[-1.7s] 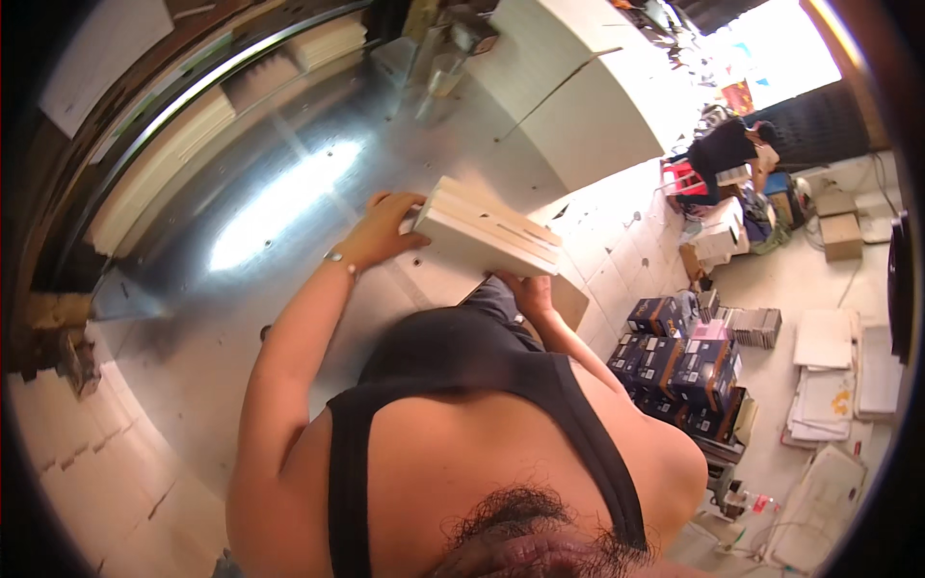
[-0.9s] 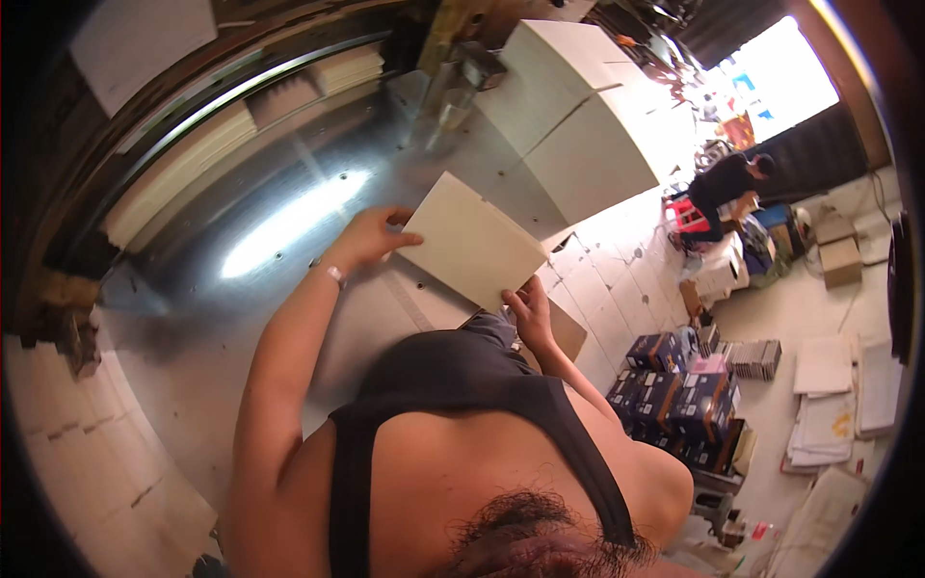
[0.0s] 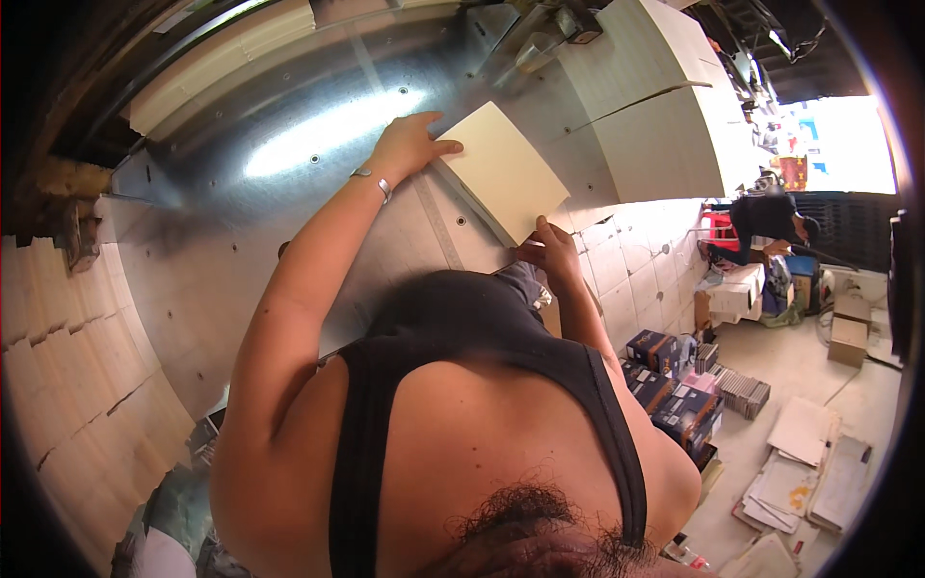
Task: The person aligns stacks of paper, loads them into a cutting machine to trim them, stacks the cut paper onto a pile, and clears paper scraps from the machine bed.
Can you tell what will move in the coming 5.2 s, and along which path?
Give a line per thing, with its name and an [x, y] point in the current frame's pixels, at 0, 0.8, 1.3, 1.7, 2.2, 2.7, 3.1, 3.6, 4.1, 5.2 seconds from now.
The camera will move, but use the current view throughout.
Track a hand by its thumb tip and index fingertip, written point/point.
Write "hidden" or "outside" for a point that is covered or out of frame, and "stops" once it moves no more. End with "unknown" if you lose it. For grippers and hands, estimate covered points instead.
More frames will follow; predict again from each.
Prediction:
stack of cream paper sheets: [500, 173] [499, 173] [494, 174] [449, 133] [375, 42] [354, 5] outside outside outside outside
left hand: [460, 151]/[437, 116] [459, 151]/[438, 117] [457, 148]/[436, 114] [400, 101]/[362, 70] [369, 104]/[335, 82] [371, 105]/[345, 87] [378, 109]/[350, 87] [384, 101]/[354, 82] [377, 105]/[345, 82] [386, 99]/[350, 78]
right hand: [540, 216]/[526, 228] [556, 227]/[572, 206] [537, 223]/[527, 203] [501, 180]/[485, 163] [431, 86]/[413, 62] [388, 25]/[382, 1] [383, 12]/outside [372, 11]/[338, 0] [366, 22]/outside [376, 14]/outside

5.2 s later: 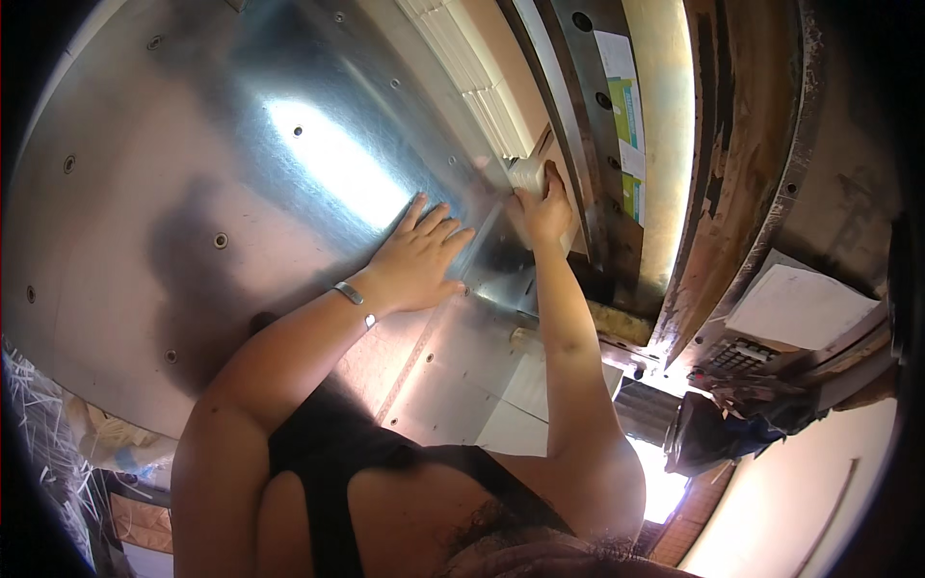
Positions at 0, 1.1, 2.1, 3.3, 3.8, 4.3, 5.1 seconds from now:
stack of cream paper sheets: [538, 171] [544, 167] [549, 186] [557, 214] stops
left hand: [462, 284]/[466, 228] [450, 278]/[464, 225] [434, 263]/[450, 211] [409, 266]/[436, 228] [267, 433]/[254, 430] [283, 394]/[289, 376] [242, 346]/[258, 337]
right hand: [519, 193]/[557, 164] [521, 195]/[545, 173] [507, 191]/[543, 181] [535, 211]/[544, 221] [530, 184]/[538, 195] [527, 166]/[538, 186] [531, 169]/[536, 185]

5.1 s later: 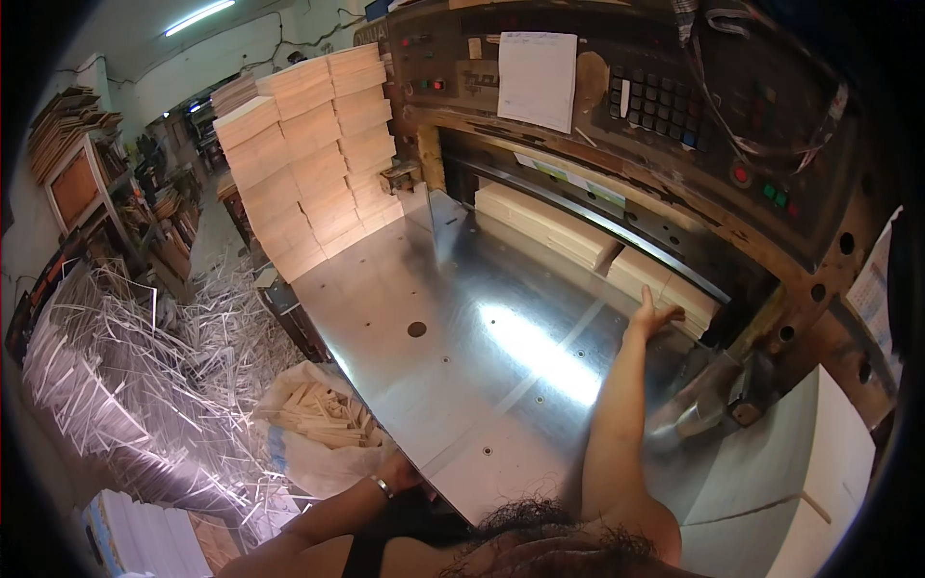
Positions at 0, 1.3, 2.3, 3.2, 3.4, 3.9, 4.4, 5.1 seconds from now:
left hand: [426, 434]/[442, 440] [451, 469]/[445, 443] [445, 466]/[446, 447] [448, 469]/[442, 447] [448, 469]/[442, 445] [449, 470]/[445, 445] [452, 467]/[447, 447] [379, 467]/[356, 444]

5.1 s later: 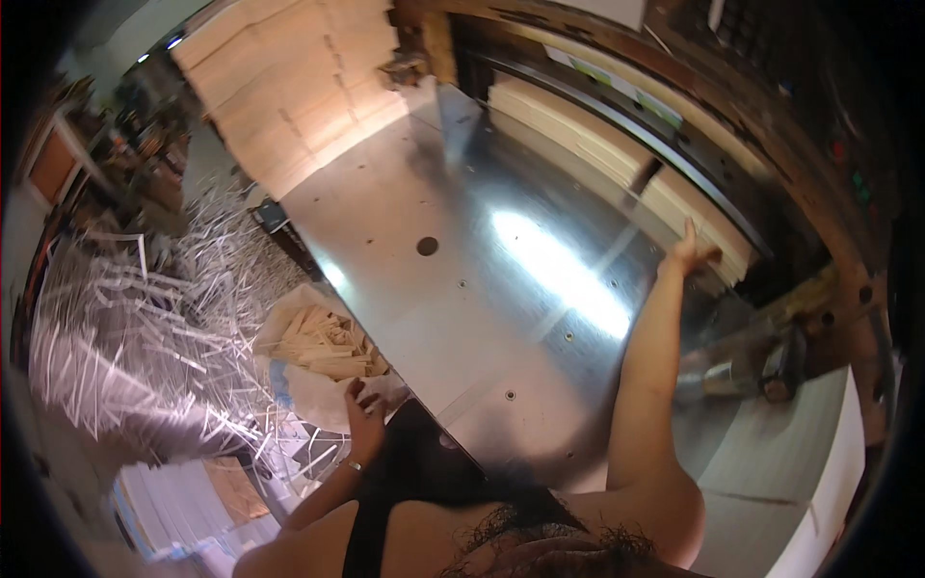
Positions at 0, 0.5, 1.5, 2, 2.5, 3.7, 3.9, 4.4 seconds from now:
left hand: [384, 402]/[357, 377] [451, 210]/[444, 171] [656, 200]/[671, 220] [667, 209]/[662, 211] [669, 211]/[669, 209] [680, 236]/[671, 218] [681, 236]/[669, 220] [677, 227]/[651, 208]

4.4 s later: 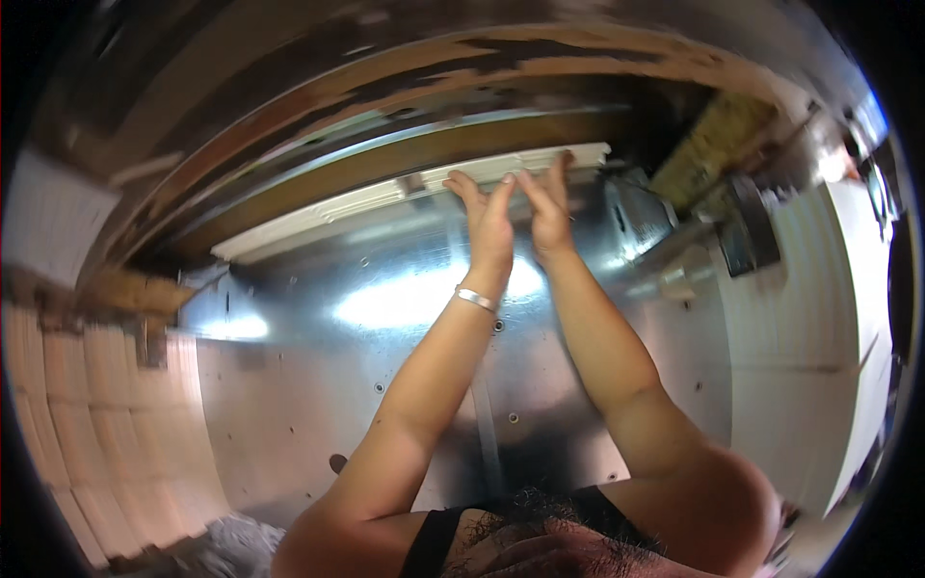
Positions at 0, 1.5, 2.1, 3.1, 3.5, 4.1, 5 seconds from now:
left hand: [498, 176]/[451, 174] [294, 195]/[293, 225] [300, 199]/[298, 212] [247, 219]/[248, 230] [248, 220]/[248, 228] [287, 197]/[292, 220] [382, 191]/[371, 184]
right hand: [529, 170]/[561, 152] [546, 164]/[574, 150] [561, 165]/[577, 148] [562, 163]/[581, 147] [562, 162]/[580, 146] [560, 163]/[579, 148] [551, 171]/[580, 150]

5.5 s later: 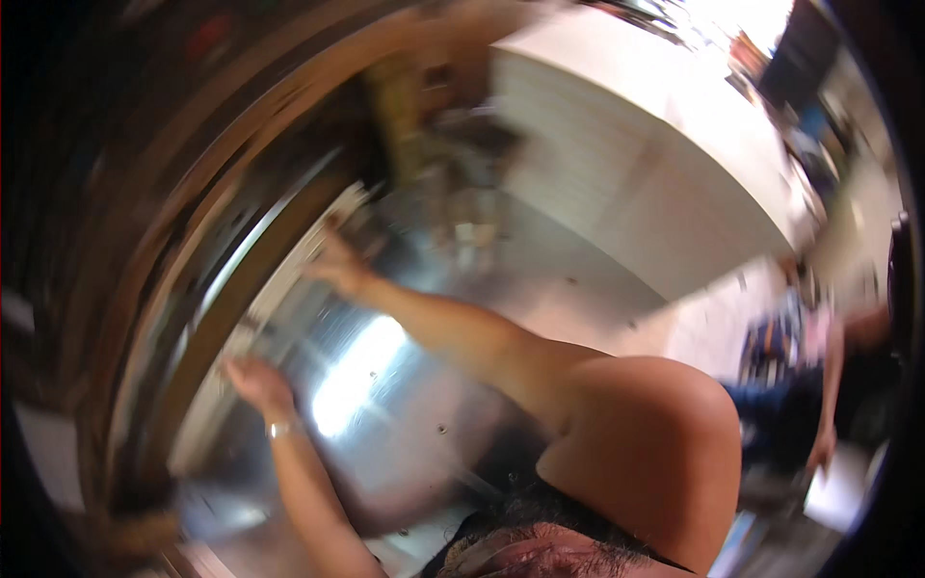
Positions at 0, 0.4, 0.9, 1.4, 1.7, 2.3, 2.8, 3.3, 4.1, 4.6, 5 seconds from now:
left hand: [239, 333]/[246, 327] [255, 298]/[214, 327] [375, 370]/[325, 331] [454, 518]/[448, 492] [443, 535]/[435, 512] outside outside outside outside outside outside
right hand: [321, 248]/[348, 198] [377, 370]/[356, 299] [501, 431]/[476, 379] [535, 455]/[523, 398] [547, 451]/[524, 430] [607, 447]/[567, 439] [606, 439]/[564, 428] [608, 434]/[571, 425] [605, 430]/[575, 417] [600, 440]/[574, 410] [597, 447]/[572, 411]

